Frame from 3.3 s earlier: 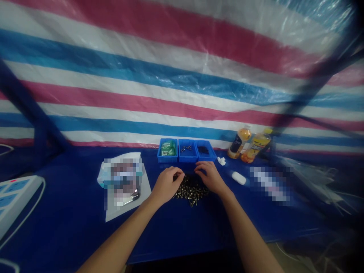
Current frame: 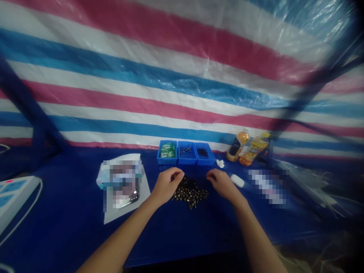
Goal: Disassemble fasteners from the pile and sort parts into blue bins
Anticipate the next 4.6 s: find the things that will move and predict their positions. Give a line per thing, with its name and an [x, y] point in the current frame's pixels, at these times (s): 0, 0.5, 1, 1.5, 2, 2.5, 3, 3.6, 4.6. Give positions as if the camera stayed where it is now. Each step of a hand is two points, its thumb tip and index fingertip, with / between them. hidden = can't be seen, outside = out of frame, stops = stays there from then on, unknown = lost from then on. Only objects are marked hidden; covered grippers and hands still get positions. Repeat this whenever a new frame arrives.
small black fastener: hidden hidden hidden hidden hidden [193, 175] [188, 176] [202, 167] hidden
right hand: [209, 176]/[205, 175] [200, 161]/[202, 169] [208, 157]/[206, 158] [198, 180]/[193, 179] [196, 180]/[194, 180] [194, 176]/[193, 175] [189, 175]/[188, 179] [202, 165]/[204, 172] [198, 183]/[195, 182]

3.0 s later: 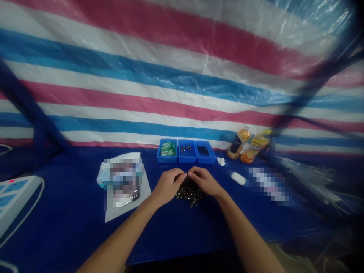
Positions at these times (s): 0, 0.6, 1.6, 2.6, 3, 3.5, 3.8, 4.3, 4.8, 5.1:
small black fastener: [188, 174] [202, 166] hidden hidden hidden hidden hidden hidden hidden hidden
small black fastener: hidden hidden hidden [186, 173] [187, 172] [202, 168] hidden hidden hidden hidden
left hand: [185, 174]/[186, 181] [184, 171]/[188, 177] [185, 173]/[188, 178] [185, 173]/[186, 176] [185, 173]/[186, 172] [183, 169]/[184, 170] [183, 170]/[185, 170] stops
right hand: [189, 174]/[188, 178] [203, 164]/[204, 171] [199, 181]/[195, 181] [188, 174]/[188, 175] [188, 174]/[185, 174] [201, 169]/[200, 169] [196, 170]/[198, 176] [198, 179]/[196, 176] stops

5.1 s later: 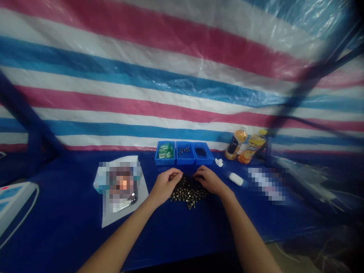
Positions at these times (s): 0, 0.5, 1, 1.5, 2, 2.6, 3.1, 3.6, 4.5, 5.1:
small black fastener: [195, 177] [187, 179] [186, 177] [204, 162] hidden hidden hidden hidden hidden hidden
left hand: [181, 174]/[183, 175] [185, 179]/[187, 182] [186, 178]/[187, 178] stops
right hand: [198, 179]/[193, 179] [188, 180]/[187, 178] [188, 176]/[188, 180] [205, 160]/[205, 165] [201, 170]/[199, 170] [194, 177]/[192, 179] [201, 168]/[200, 173] [207, 160]/[205, 163] [195, 177]/[193, 178] [198, 168]/[199, 170]

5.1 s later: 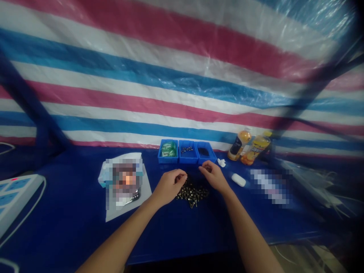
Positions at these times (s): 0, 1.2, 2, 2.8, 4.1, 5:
small black fastener: hidden hidden [189, 177] [205, 167] hidden hidden
right hand: [200, 168]/[202, 170] [202, 174]/[198, 171] [192, 179]/[190, 177] [206, 167]/[203, 169] [194, 172]/[190, 173] [193, 173]/[191, 173]

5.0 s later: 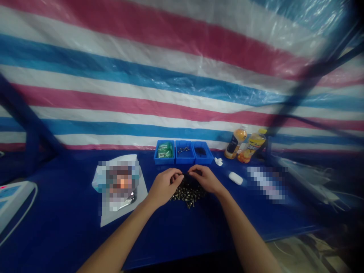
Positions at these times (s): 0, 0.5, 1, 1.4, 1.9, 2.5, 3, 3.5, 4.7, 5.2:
small black fastener: [188, 173] [185, 174] [206, 166] [204, 161] hidden hidden hidden hidden hidden hidden
small black fastener: hidden hidden hidden hidden hidden hidden [190, 176] [185, 176] [198, 161] hidden
right hand: [190, 173]/[188, 173] [186, 175]/[185, 178] [204, 165]/[201, 169] [202, 161]/[203, 161] [190, 177]/[187, 175] [193, 177]/[189, 177] [191, 178]/[189, 179] [187, 178]/[186, 177] [199, 161]/[197, 161] [190, 180]/[187, 179]

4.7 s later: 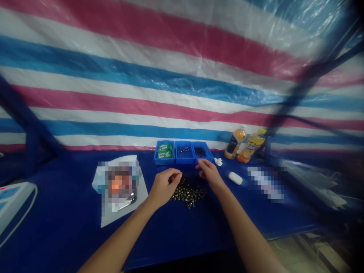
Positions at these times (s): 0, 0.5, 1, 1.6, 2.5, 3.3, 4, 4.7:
small black fastener: hidden hidden hidden hidden hidden hidden [192, 169] [205, 165]
right hand: [199, 161]/[197, 161] [190, 180]/[187, 179] [182, 155]/[182, 154] [180, 157]/[180, 156] [194, 173]/[191, 171] [193, 176]/[190, 177] [193, 172]/[190, 168] [206, 163]/[207, 171]

